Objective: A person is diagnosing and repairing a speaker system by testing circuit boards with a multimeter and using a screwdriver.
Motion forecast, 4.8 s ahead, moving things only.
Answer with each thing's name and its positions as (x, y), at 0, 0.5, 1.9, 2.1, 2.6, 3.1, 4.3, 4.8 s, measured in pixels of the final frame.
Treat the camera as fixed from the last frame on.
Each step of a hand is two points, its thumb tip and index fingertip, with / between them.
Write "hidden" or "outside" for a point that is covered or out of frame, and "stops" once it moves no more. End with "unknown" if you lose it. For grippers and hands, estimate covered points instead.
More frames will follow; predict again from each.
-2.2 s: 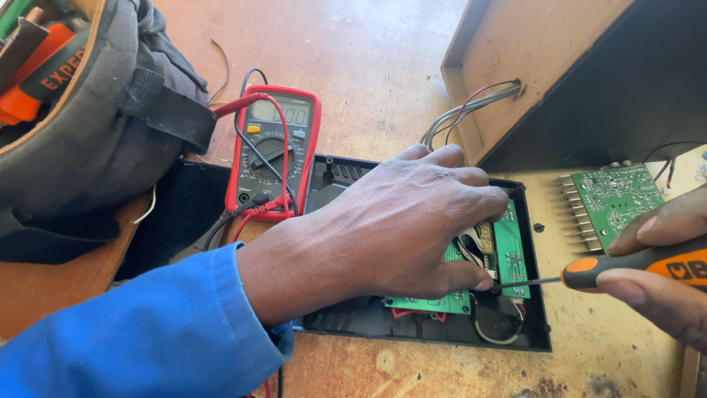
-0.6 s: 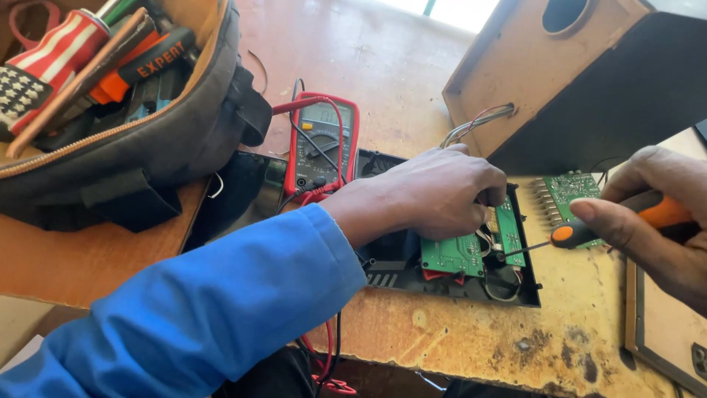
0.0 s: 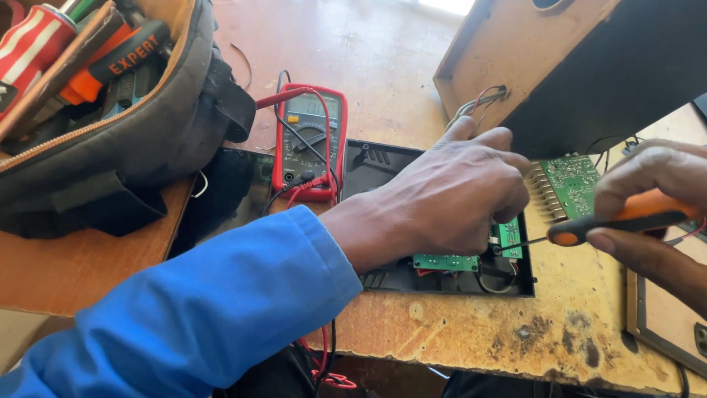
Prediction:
orange and black screwdriver: (602, 224) (597, 246) (604, 252) (618, 250) (601, 256) (600, 248) (611, 257) (667, 260)
left hand: (470, 216)/(486, 231) (487, 256)/(496, 255) (487, 246)/(504, 250) (484, 238)/(508, 257) (482, 235)/(504, 254) (487, 241)/(509, 257) (504, 276)/(502, 249) (604, 239)/(580, 228)
right hand: (586, 234)/(600, 212) (580, 248)/(597, 231) (577, 259)/(590, 241) (561, 266)/(592, 229) (577, 267)/(588, 247) (572, 267)/(596, 227) (597, 271)/(613, 230) (577, 232)/(583, 217)

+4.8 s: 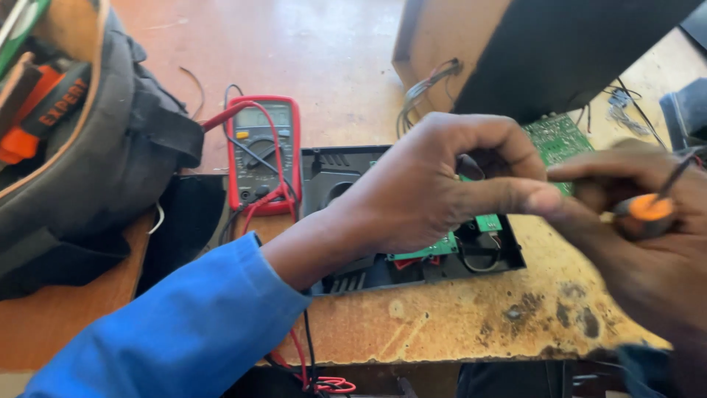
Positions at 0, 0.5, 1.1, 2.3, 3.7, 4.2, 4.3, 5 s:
orange and black screwdriver: (650, 212) (583, 198) (546, 182) (526, 186) (549, 153) (545, 186) (551, 185) (520, 227)
small green USB circuit board: hidden hidden (466, 205) (488, 196) (488, 160) (468, 172) stops
left hand: (552, 207)/(534, 197) (533, 167)/(496, 179) (478, 239)/(473, 192) (491, 213)/(485, 174) (461, 169)/(456, 166) (438, 170)/(474, 153) (437, 174)/(475, 153) (444, 174)/(482, 161)
right hand: (552, 196)/(559, 179) (510, 163)/(519, 166) (526, 192)/(548, 211) (490, 198)/(489, 180) (505, 176)/(499, 173) (489, 205)/(493, 168) (489, 205)/(482, 159) (477, 226)/(468, 173)

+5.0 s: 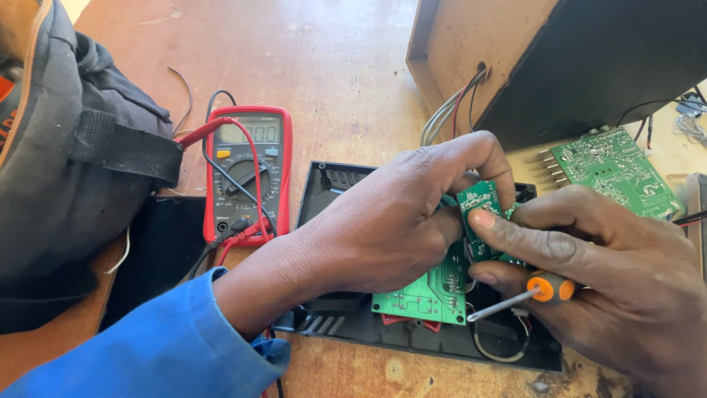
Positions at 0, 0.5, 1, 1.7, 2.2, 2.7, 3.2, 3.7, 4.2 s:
orange and black screwdriver: (546, 287) (544, 285) (546, 283) (550, 281) (542, 290) (522, 300) (569, 265) (651, 177) outside
small green USB circuit board: (483, 218) (478, 219) (476, 218) (476, 220) (471, 221) (459, 223) (462, 226) (463, 231) (459, 233)
green circuit board with heatsink: (610, 171) (610, 171) (610, 171) (610, 171) (610, 171) (610, 171) (610, 171) (603, 172) (697, 140)
left hand: (448, 218)/(498, 206) (448, 221)/(492, 205) (451, 218)/(492, 205) (450, 220)/(491, 207) (436, 222)/(489, 206) (420, 222)/(472, 220) (421, 231)/(469, 221) (416, 232)/(476, 213) (418, 229)/(468, 209)
right hand: (490, 277)/(481, 212) (485, 274)/(477, 212) (484, 273)/(476, 209) (483, 279)/(471, 208) (478, 279)/(467, 212) (473, 286)/(458, 214) (511, 250)/(507, 198) (567, 224)/(681, 162) outside

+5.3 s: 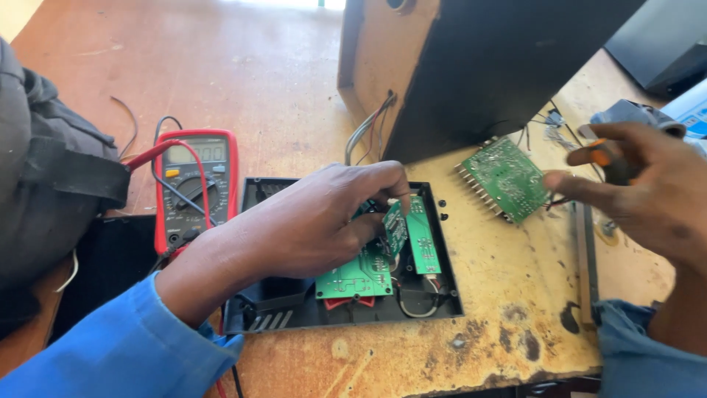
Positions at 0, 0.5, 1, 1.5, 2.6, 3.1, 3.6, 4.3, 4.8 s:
orange and black screwdriver: (605, 158) outside outside outside (661, 266) hidden hidden (459, 224) (473, 208)
small green USB circuit board: (394, 230) (402, 242) (411, 256) (411, 256) (411, 256) (411, 256) (407, 245) (413, 208) (409, 198)
wooden speaker back panel: (624, 260) (624, 260) (611, 265) (665, 226) (655, 230) (609, 264) (590, 248) stops
left hand: (371, 222)/(399, 207) (399, 299)/(491, 259) (603, 344)/(614, 299) (627, 289)/(597, 260) (618, 306)/(618, 277) outside/(623, 351) (425, 276)/(423, 223) (398, 207)/(400, 215) (392, 211)/(383, 224)
right hand: (546, 181)/(584, 135) outside (687, 278)/(670, 306) outside (645, 279)/(634, 281) (655, 254)/(670, 250) (628, 220)/(621, 205) (415, 219)/(406, 191) (426, 204)/(419, 194)

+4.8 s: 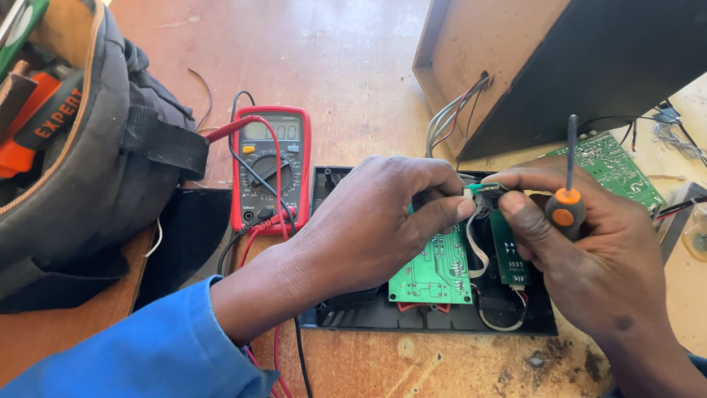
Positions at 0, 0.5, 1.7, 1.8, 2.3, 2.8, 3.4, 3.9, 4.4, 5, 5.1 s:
orange and black screwdriver: (566, 208) (571, 209) (564, 274) (559, 278) (564, 273) (589, 227) (602, 208) (593, 208) (597, 212) (635, 224) (632, 226)
small green USB circuit board: (486, 190) (485, 194) (487, 213) (486, 216) (488, 210) (500, 197) (514, 186) (513, 186) (517, 186) (545, 189) (544, 190)
left hand: (472, 203)/(456, 217) (469, 203)/(461, 205) (445, 211)/(471, 204) (445, 210)/(473, 203) (453, 213)/(470, 206) (483, 246)/(470, 203) (471, 254)/(460, 227) (470, 259)/(455, 228) (425, 227)/(450, 215) (424, 230)/(443, 219) (431, 231)/(443, 230)
right hand: (507, 198)/(497, 186) (505, 206)/(496, 189) (492, 236)/(497, 215) (494, 246)/(497, 219) (502, 232)/(502, 208) (520, 208)/(516, 185) (530, 197)/(533, 182) (527, 192)/(528, 181) (529, 193)/(533, 184) (551, 187)/(547, 182) (553, 190)/(548, 183)

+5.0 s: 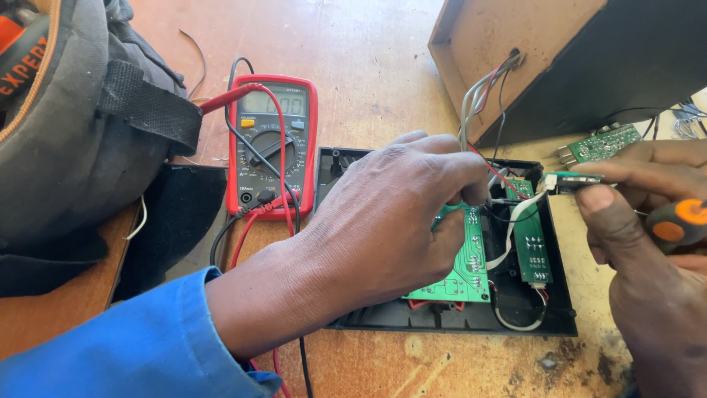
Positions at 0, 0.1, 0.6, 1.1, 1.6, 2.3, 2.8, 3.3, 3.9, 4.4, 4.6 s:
orange and black screwdriver: (678, 222) (676, 224) (679, 232) (667, 218) (660, 221) (655, 227) (649, 232) (628, 250) (607, 261) stops
small green USB circuit board: (574, 180) (573, 181) (570, 187) (567, 181) (562, 184) (557, 188) (547, 193) (531, 204) (527, 209) stops
left hand: (445, 220)/(467, 208) (452, 221)/(464, 220) (457, 217)/(492, 196) (457, 224)/(485, 207) (471, 233)/(479, 218) (508, 254)/(491, 215) (520, 233)/(496, 212) (521, 217)/(477, 227) (513, 212)/(469, 232) stops
right hand: (585, 178)/(578, 173) (587, 181)/(579, 174) (590, 196)/(582, 175) (585, 186)/(586, 169) (581, 191)/(582, 171) (576, 198)/(578, 178) (568, 205)/(568, 184) (555, 217)/(551, 191) (533, 220)/(535, 187) (535, 222)/(534, 193) (533, 222)/(534, 193)

